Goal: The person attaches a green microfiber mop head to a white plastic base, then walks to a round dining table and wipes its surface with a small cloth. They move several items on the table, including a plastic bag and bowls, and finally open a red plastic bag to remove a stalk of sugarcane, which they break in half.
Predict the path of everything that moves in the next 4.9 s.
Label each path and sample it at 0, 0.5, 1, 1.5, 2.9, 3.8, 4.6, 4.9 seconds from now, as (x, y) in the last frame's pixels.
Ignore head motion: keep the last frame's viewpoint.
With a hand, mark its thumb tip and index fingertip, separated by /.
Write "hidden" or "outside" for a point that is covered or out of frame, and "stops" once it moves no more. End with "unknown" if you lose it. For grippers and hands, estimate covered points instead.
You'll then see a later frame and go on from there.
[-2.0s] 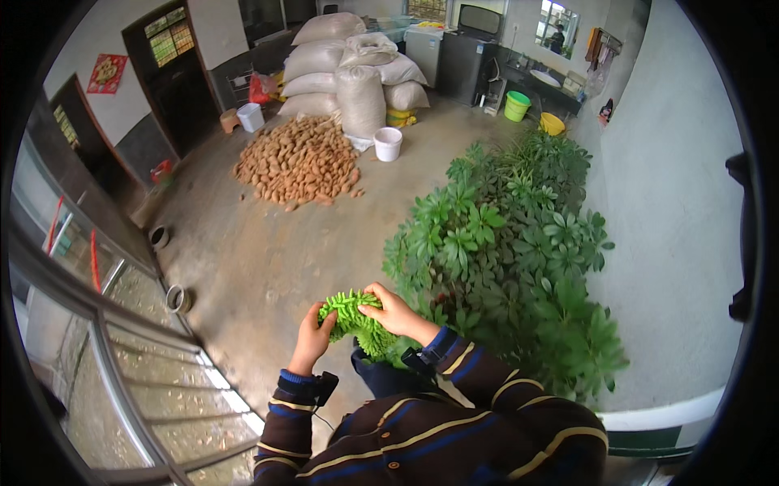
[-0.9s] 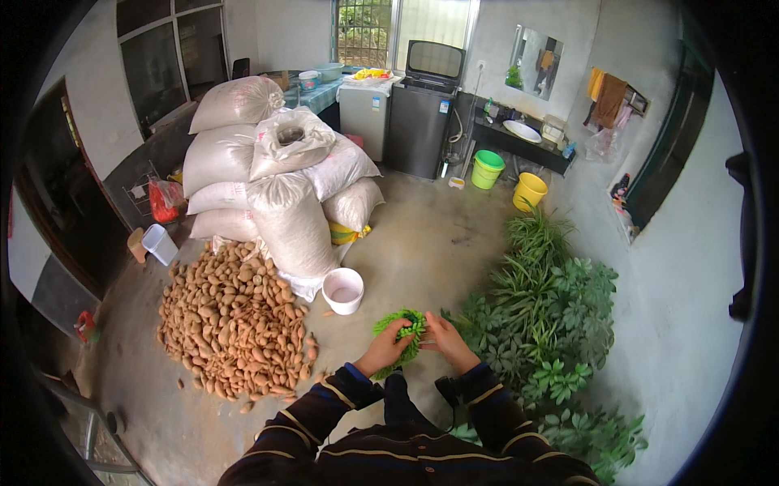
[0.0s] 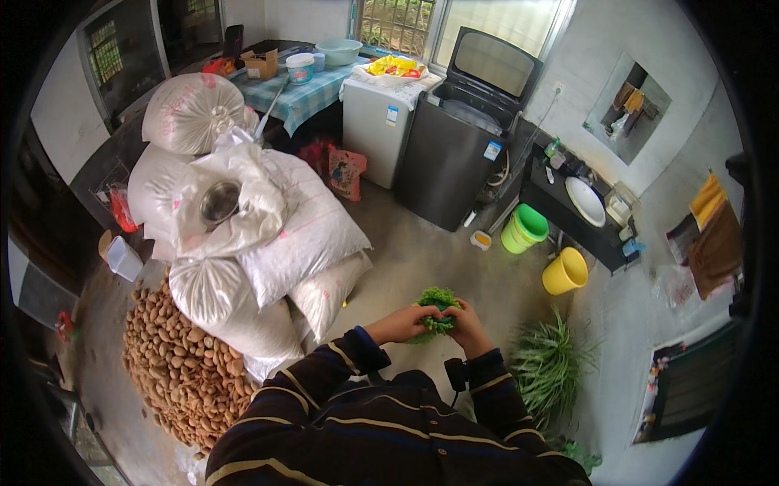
green microfiber mop head: (437, 310) (439, 174) (394, 111) (357, 87) (341, 79) (352, 78) stops
mop pole with round white base: (273, 104) (273, 104) (273, 104) (273, 104) (292, 70) (296, 12) outside (302, 31)
left hand: (423, 329)/(437, 319) (430, 187)/(431, 180) (391, 121)/(388, 114) (314, 93)/(312, 95) (284, 74)/(285, 77) (283, 16)/(283, 18) (296, 0)/(296, 1) (299, 37)/(296, 37)
right hand: (444, 310)/(448, 297) (443, 170)/(445, 163) (396, 106)/(394, 103) (361, 78)/(357, 76) (352, 72)/(352, 71) (358, 72)/(356, 69) (359, 68)/(355, 66) (355, 64)/(352, 62)

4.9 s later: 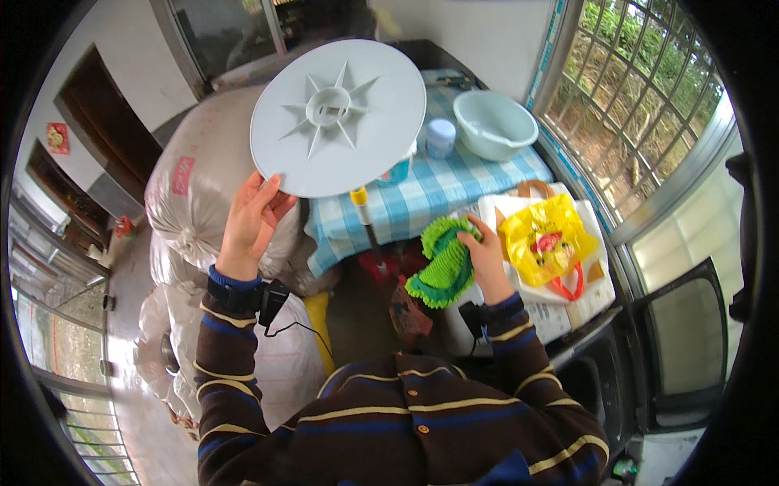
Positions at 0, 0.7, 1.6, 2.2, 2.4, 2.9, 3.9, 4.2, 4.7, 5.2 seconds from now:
green microfiber mop head: (444, 264) (426, 263) (436, 277) (381, 253) (369, 251) (358, 263) (326, 267) (327, 270) (321, 274) (335, 284)
mop pole with round white base: (337, 118) (366, 294) (388, 312) (392, 310) (390, 306) (378, 317) (350, 310) (349, 308) (340, 318) (353, 334)
left hand: (271, 176)/(279, 164) (315, 324)/(320, 315) (340, 340)/(346, 332) (347, 339)/(352, 332) (349, 336)/(353, 330) (352, 320)/(355, 316) (318, 309)/(324, 306) (311, 309)/(318, 305) (302, 319)/(306, 313) (296, 326)/(303, 317)
right hand: (459, 234)/(463, 216) (432, 225)/(443, 214) (416, 242)/(433, 235) (383, 263)/(394, 255) (368, 263)/(381, 258) (336, 294)/(347, 288) (350, 290)/(327, 277) (364, 304)/(353, 291) (372, 272)/(373, 277) (376, 290)/(374, 274)

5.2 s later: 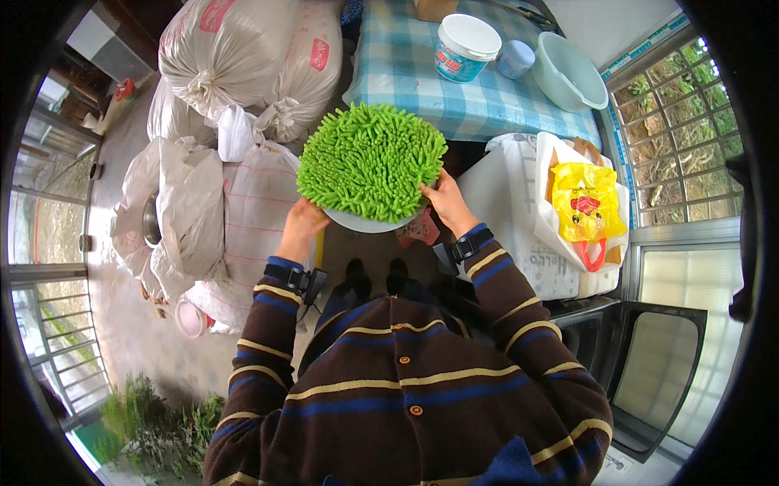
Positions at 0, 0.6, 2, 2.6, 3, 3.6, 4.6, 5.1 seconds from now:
green microfiber mop head: (370, 163) (386, 188) (376, 184) (374, 175) (383, 155) (377, 149) (352, 159) (342, 157)
mop pole with round white base: (368, 224) (379, 240) (379, 238) (386, 230) (394, 212) (395, 203) (393, 198) (398, 143)
left hand: (312, 201)/(320, 192) (331, 158)/(344, 170) (317, 179)/(321, 178) (302, 182)/(323, 182) (315, 189)/(329, 185) (315, 187)/(326, 180) (322, 209)/(325, 201) (338, 217)/(333, 205)
right hand: (416, 182)/(417, 163) (435, 201)/(432, 180) (431, 190)/(428, 169) (430, 181)/(427, 161) (432, 169)/(432, 153) (424, 158)/(422, 143) (402, 152)/(411, 141) (377, 169)/(377, 159)

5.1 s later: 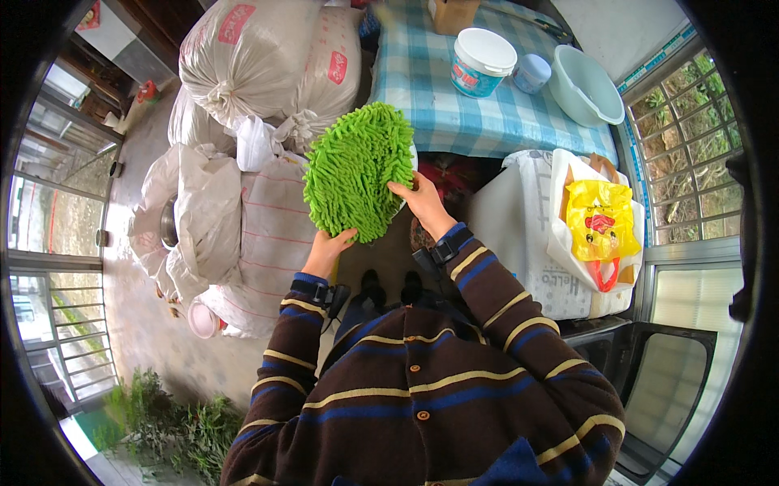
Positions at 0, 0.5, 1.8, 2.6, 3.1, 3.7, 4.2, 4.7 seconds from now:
green microfiber mop head: (358, 171) (347, 176) (347, 174) (333, 179) (336, 178) (328, 161) stops
mop pole with round white base: (413, 159) (405, 163) hidden (349, 208) (348, 194) (352, 215) (356, 225) (354, 226)
left hand: (352, 230)/(347, 218) (329, 209)/(319, 201) (310, 201)/(305, 201) (300, 211)/(307, 208) (301, 199)/(308, 199) (318, 213)/(310, 204) (321, 221)/(311, 208) (320, 219)/(303, 213)
right hand: (392, 184)/(392, 174) (380, 187)/(374, 174) (408, 175)/(405, 178) (385, 161)/(379, 162) (382, 156)/(382, 158) (380, 184)/(387, 175) (372, 196)/(388, 176) (371, 197)/(374, 167)

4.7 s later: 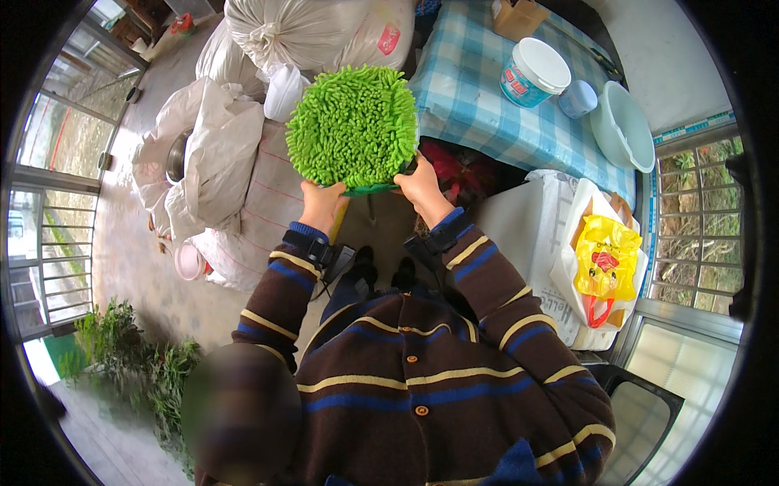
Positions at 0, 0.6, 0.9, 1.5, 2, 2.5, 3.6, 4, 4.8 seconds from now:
green microfiber mop head: (353, 129) (356, 132) (351, 142) (356, 208) (370, 240) (368, 252) (369, 249) (374, 243) (372, 235)
mop pole with round white base: (370, 200) (371, 204) (373, 217) (393, 154) (386, 177) (390, 191) (389, 190) hidden hidden
left hand: (337, 185)/(320, 174) (341, 182)/(339, 156) (333, 199)/(333, 175) (319, 162)/(314, 123) (355, 191)/(361, 176) (360, 192)/(367, 191) (367, 207)/(371, 196) (376, 177)/(380, 168) (331, 213)/(330, 197)
right hand: (395, 175)/(404, 146) (402, 168)/(407, 136) (400, 176)/(408, 141) (431, 212)/(406, 175) (434, 202)/(422, 194) (421, 216)/(412, 208) (417, 197)/(419, 188) (422, 196)/(416, 188) (425, 234)/(429, 220)

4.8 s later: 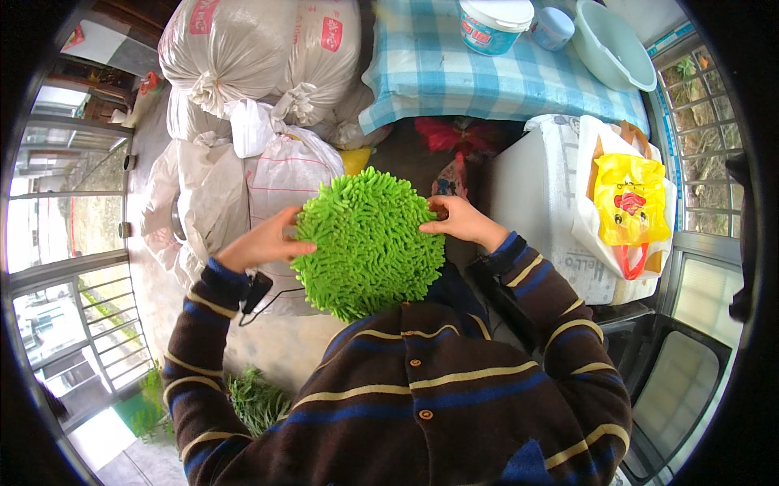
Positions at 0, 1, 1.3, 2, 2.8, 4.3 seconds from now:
green microfiber mop head: (368, 244) (347, 195) (347, 177) (334, 186) (321, 87) hidden
left hand: (315, 240)/(315, 221) (288, 194)/(292, 178) (287, 185)/(280, 178) (272, 177)/(261, 166) (375, 170)/(347, 141) (516, 21)/(506, 10)
right hand: (423, 226)/(428, 208) (417, 169)/(409, 166) (413, 154)/(404, 152) (385, 187)/(380, 173) (445, 114)/(421, 99) outside/(588, 4)

